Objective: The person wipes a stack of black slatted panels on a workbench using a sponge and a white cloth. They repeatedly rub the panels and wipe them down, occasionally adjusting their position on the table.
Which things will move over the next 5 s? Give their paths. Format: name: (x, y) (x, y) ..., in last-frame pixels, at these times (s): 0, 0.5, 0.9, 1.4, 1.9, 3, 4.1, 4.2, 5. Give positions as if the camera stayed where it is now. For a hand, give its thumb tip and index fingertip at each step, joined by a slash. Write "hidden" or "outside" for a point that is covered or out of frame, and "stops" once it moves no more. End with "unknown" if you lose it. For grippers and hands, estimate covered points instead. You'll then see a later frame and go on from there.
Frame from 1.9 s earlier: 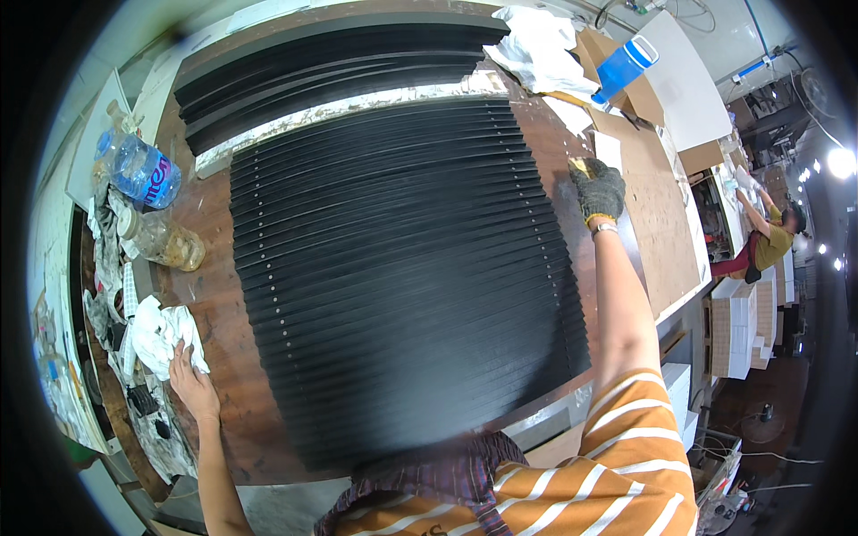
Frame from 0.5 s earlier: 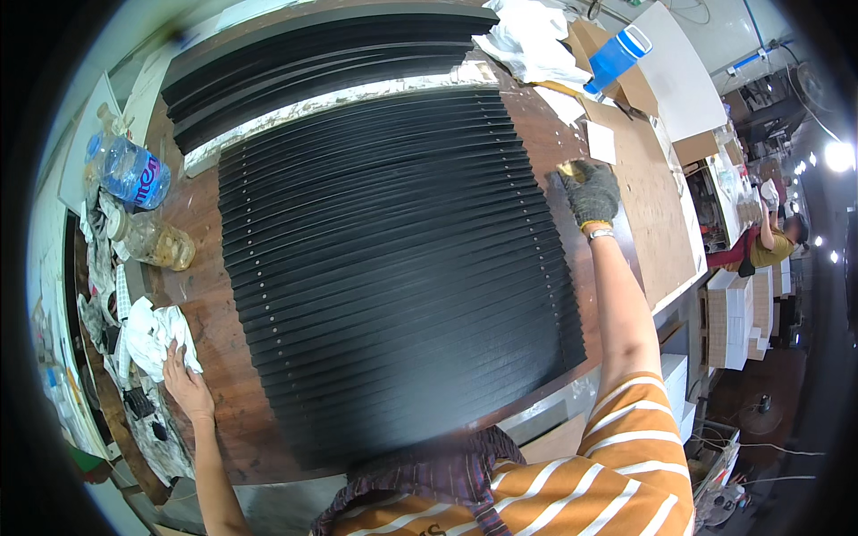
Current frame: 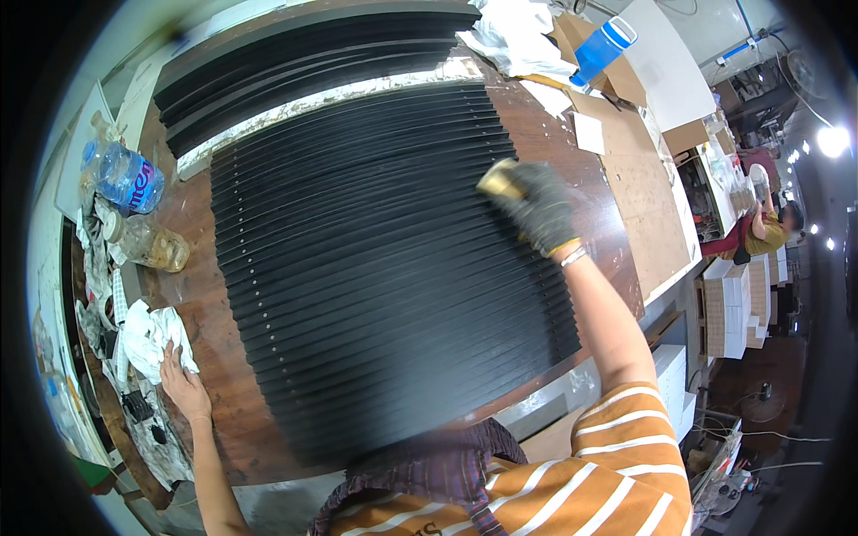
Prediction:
yellow sanding sponge: (499, 181) (483, 214) (500, 216) (579, 208) (500, 203) (229, 259) (236, 187) (232, 196) (229, 286)
right hand: (505, 185)/(515, 165) (495, 225)/(498, 201) (512, 231)/(516, 205) (560, 216)/(571, 200) (499, 221)/(510, 201) (240, 247)/(236, 218) (236, 225)/(228, 203) (235, 221)/(227, 197) (244, 275)/(231, 263)

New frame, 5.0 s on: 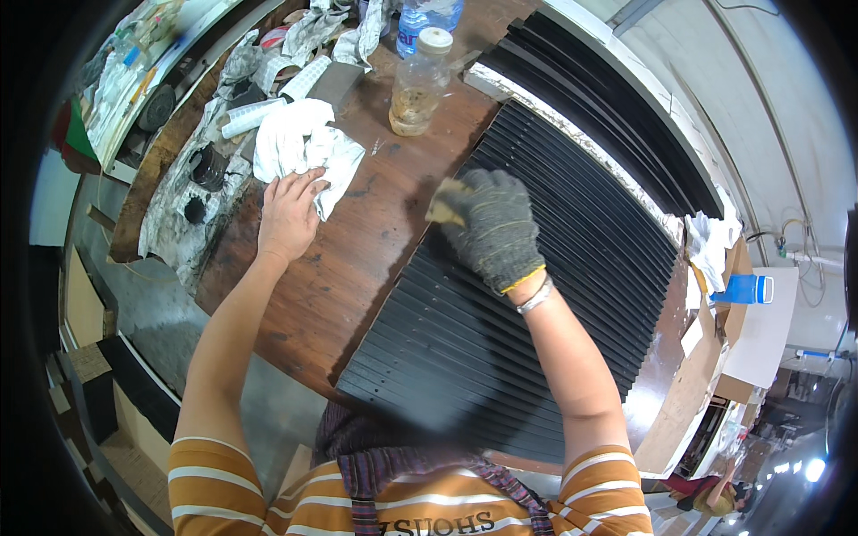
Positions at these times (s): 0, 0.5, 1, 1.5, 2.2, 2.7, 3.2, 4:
yellow sanding sponge: (446, 202) (533, 194) (540, 157) (489, 136) (501, 104) (518, 105) (495, 94) (678, 253)
right hand: (469, 210)/(472, 192) (532, 207)/(545, 190) (535, 167)/(549, 156) (501, 140)/(504, 125) (502, 115)/(513, 101) (515, 110)/(529, 107) (490, 99)/(503, 94) (675, 248)/(683, 259)

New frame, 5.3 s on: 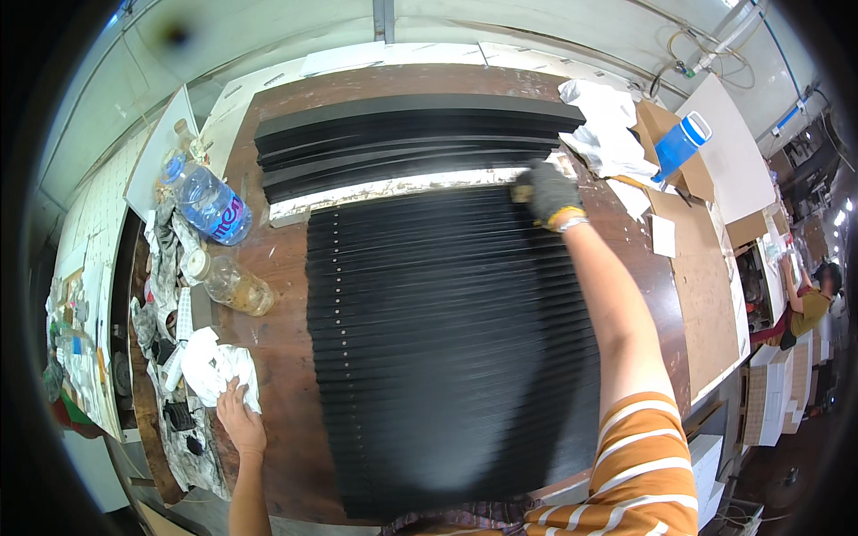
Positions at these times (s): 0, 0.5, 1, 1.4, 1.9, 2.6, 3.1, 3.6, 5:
yellow sanding sponge: (523, 188) (537, 187) (581, 189) (308, 256) (561, 223) (353, 253) (400, 231) (429, 229) (313, 222)
right hand: (531, 187)/(529, 184) (540, 190)/(534, 185) (581, 188)/(583, 184) (319, 264)/(316, 252) (559, 221)/(561, 209) (366, 257)/(357, 250) (404, 239)/(400, 221) (422, 226)/(439, 213) (319, 228)/(309, 218)

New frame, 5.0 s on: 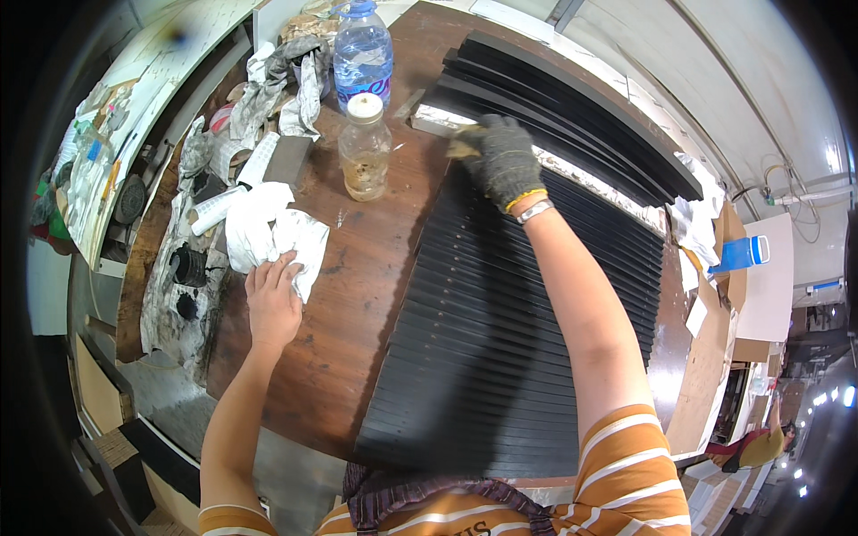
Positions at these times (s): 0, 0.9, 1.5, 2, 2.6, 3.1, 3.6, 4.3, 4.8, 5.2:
yellow sanding sponge: (465, 143) (566, 236) (654, 297) (646, 293) (557, 392) (590, 356) (628, 283) (541, 273) (546, 282) (552, 264)
left hand: (288, 291)/(294, 267) (284, 285)/(292, 265) (278, 282)/(287, 261) (271, 281)/(281, 257) (436, 373)/(446, 339) (602, 345)/(592, 339) (619, 291)/(631, 282) (525, 280)/(543, 279) (530, 282)/(546, 282) (534, 266)/(549, 266)
right hand: (470, 152)/(463, 138) (563, 251)/(582, 233) (652, 297)/(660, 286) (643, 301)/(651, 288) (550, 415)/(550, 380) (592, 429)/(594, 413) (631, 385)/(643, 375) (636, 384)/(647, 374) stops

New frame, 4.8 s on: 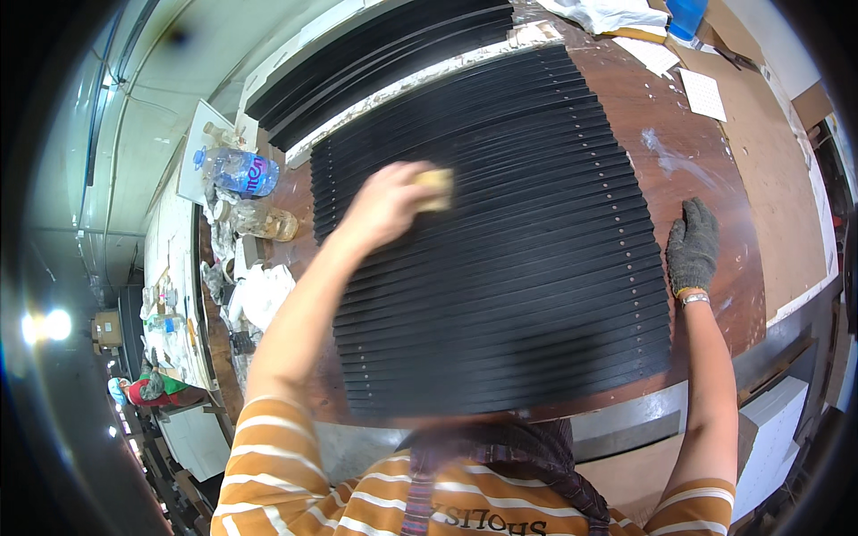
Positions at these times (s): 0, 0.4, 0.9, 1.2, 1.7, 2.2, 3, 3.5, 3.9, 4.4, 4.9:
yellow sanding sponge: (434, 190) (431, 171) (558, 122) (460, 95) (580, 70) (569, 59) (542, 41) (591, 96) (387, 149) (591, 108) (358, 156)
left hand: (418, 202)/(434, 191) (414, 187)/(428, 176) (524, 124)/(547, 122) (447, 111)/(464, 104) (559, 73)/(583, 76) (552, 62)/(565, 59) (538, 54)/(546, 52) (572, 96)/(594, 98) (386, 154)/(400, 147) (567, 112)/(587, 109) (348, 165)/(365, 150)

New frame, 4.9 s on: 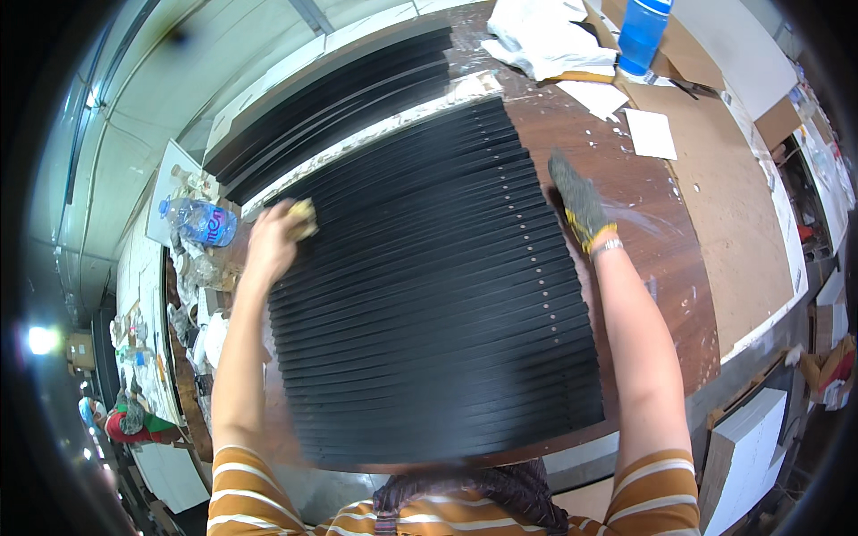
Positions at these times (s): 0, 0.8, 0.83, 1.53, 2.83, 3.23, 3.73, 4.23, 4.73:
yellow sanding sponge: (302, 218) (485, 180) (510, 187) (388, 226) (413, 278) (269, 337) (249, 344) (300, 312) (318, 281)
left hand: (293, 228)/(308, 213) (437, 196)/(457, 183) (481, 196)/(505, 184) (367, 242)/(382, 228) (397, 295)/(411, 280) (258, 351)/(269, 340) (250, 357)/(255, 343) (287, 326)/(297, 314) (305, 297)/(316, 281)
right hand: (558, 179)/(547, 160) (549, 175)/(541, 154) (554, 174)/(545, 153) (552, 207)/(544, 185) (637, 346)/(640, 322) (636, 341)/(641, 317) (640, 336)/(645, 313) (640, 340)/(646, 316) (640, 344)/(645, 320)

